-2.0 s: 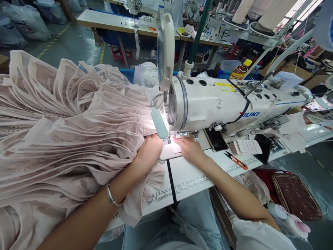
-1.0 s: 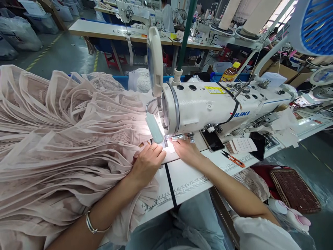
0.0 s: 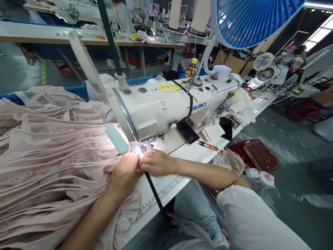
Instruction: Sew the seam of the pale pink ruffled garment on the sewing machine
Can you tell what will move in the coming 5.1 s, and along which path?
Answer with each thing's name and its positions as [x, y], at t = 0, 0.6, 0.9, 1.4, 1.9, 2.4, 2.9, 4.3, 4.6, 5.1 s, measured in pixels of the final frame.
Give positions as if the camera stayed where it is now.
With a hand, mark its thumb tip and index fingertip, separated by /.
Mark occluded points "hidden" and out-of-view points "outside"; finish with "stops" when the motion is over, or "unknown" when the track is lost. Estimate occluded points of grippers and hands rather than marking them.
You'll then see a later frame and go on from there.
pale pink ruffled garment: [127, 196] [124, 177] [124, 175] [120, 177] [122, 177] [122, 181] [126, 201] [129, 202] stops
small pale pink fabric piece: hidden hidden hidden [210, 135] [162, 155] [151, 153] [150, 156] [153, 155] stops
left hand: [135, 165]/[137, 170] [140, 173]/[149, 164] [133, 171]/[143, 158] [133, 172]/[144, 159] [135, 170]/[145, 157] [137, 171]/[144, 157] [138, 168]/[146, 156] [148, 162]/[151, 156] [147, 162]/[152, 154] [147, 159]/[150, 152]
right hand: [139, 168]/[139, 169] [161, 164]/[159, 163] [206, 131]/[208, 129] [212, 131]/[212, 132] [165, 150]/[166, 152] [157, 152]/[155, 153] [153, 151]/[153, 153] [155, 150]/[144, 150] [160, 148]/[145, 148] [156, 149]/[143, 147]

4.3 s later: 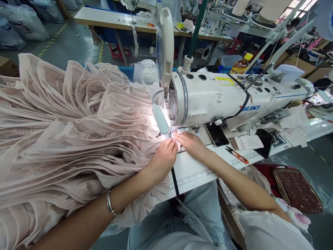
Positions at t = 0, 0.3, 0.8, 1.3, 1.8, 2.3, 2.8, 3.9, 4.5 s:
pale pink ruffled garment: [151, 177] [151, 177] [151, 175] [150, 174] [150, 175] [145, 176] [146, 181] [144, 181] [146, 178]
left hand: [174, 149]/[176, 145] [172, 149]/[177, 143] [173, 146]/[176, 141] [172, 145]/[175, 140] [169, 145]/[174, 139] [165, 141]/[168, 140] [166, 144]/[173, 142] [165, 147]/[171, 144] [162, 145]/[171, 141]
right hand: [181, 141]/[171, 137] [186, 141]/[172, 136] [183, 140]/[171, 135] [183, 140]/[171, 135] [182, 139]/[173, 136] [184, 143]/[171, 140] [186, 138]/[176, 140] [183, 144]/[173, 149] [184, 144]/[173, 145]

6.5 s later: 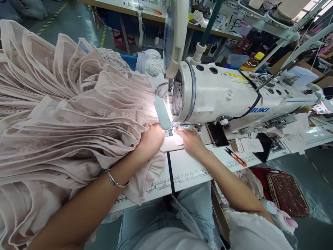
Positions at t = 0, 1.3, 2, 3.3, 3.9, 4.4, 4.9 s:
pale pink ruffled garment: [147, 168] [147, 168] [141, 173] [143, 168] [143, 177] [147, 177] [149, 177]
small pale pink fabric piece: hidden hidden hidden [277, 152] [182, 139] [176, 142] [176, 141]
left hand: [160, 132]/[162, 129] [159, 132]/[162, 131] [157, 136]/[158, 134] [159, 142]/[169, 138] [166, 146]/[173, 139] [166, 148]/[173, 141] [166, 151]/[176, 142]
right hand: [186, 138]/[174, 131] [183, 138]/[172, 130] [188, 136]/[178, 132] [272, 137]/[269, 139] [190, 132]/[191, 132] [181, 139]/[180, 140] [178, 136]/[179, 139]

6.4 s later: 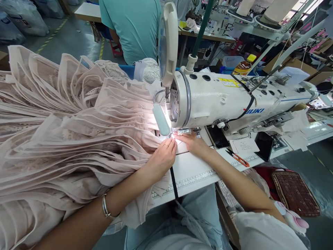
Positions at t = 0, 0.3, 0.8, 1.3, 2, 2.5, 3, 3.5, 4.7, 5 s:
pale pink ruffled garment: [150, 183] [149, 183] [149, 183] [149, 182] [146, 179] [146, 181] [147, 180] [147, 179] [143, 179] [144, 178]
left hand: [171, 150]/[176, 143] [171, 149]/[176, 141] [171, 149]/[176, 139] [170, 147]/[176, 138] [163, 141]/[167, 142] [165, 143]/[172, 141] [169, 146]/[172, 146] [167, 144]/[172, 147] [159, 147]/[170, 145] [159, 147]/[170, 143]
right hand: [188, 140]/[172, 137] [186, 139]/[171, 136] [182, 139]/[170, 136] [183, 139]/[171, 136] [185, 144]/[172, 142] [186, 139]/[175, 140] [186, 139]/[176, 142] [186, 140]/[176, 143] [184, 144]/[173, 147] [184, 144]/[173, 145]

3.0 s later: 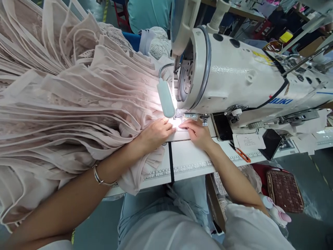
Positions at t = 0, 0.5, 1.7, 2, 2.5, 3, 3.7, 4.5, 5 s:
pale pink ruffled garment: [145, 161] [145, 161] [141, 160] [142, 160] [144, 159] [146, 157] [148, 155] stops
left hand: [171, 131]/[173, 132] [169, 129]/[173, 133] [160, 131]/[172, 131] [160, 131]/[172, 129] [165, 126]/[171, 127] [170, 126]/[172, 121] stops
right hand: [190, 127]/[178, 128] [189, 127]/[178, 130] [186, 132]/[175, 133] [187, 131]/[175, 132] [186, 130]/[174, 127] [185, 128]/[173, 124] [186, 126]/[179, 128] [187, 129]/[176, 122] [183, 128]/[176, 121]

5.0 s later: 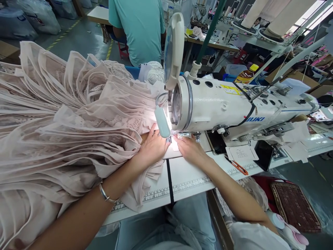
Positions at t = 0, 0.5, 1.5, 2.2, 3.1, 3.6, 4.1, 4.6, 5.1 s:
pale pink ruffled garment: hidden hidden [133, 151] [146, 150] [143, 149] [144, 151] [142, 150] [144, 150] [147, 158]
small pale pink fabric piece: hidden hidden hidden hidden [238, 150] [237, 150] [184, 149] [179, 147] [178, 147]
left hand: [168, 141]/[169, 137] [168, 141]/[169, 136] [145, 171]/[139, 167] [150, 209]/[141, 213] [158, 157]/[164, 147] [160, 153]/[168, 144] [162, 159]/[166, 143] [164, 148]/[168, 142] [168, 156]/[174, 147]
right hand: [180, 144]/[173, 138] [178, 143]/[172, 138] [142, 170]/[138, 158] [176, 160]/[182, 158] [235, 156]/[241, 150] [240, 157]/[240, 149] [189, 150]/[191, 142] [189, 151]/[186, 155] [185, 148]/[183, 149]

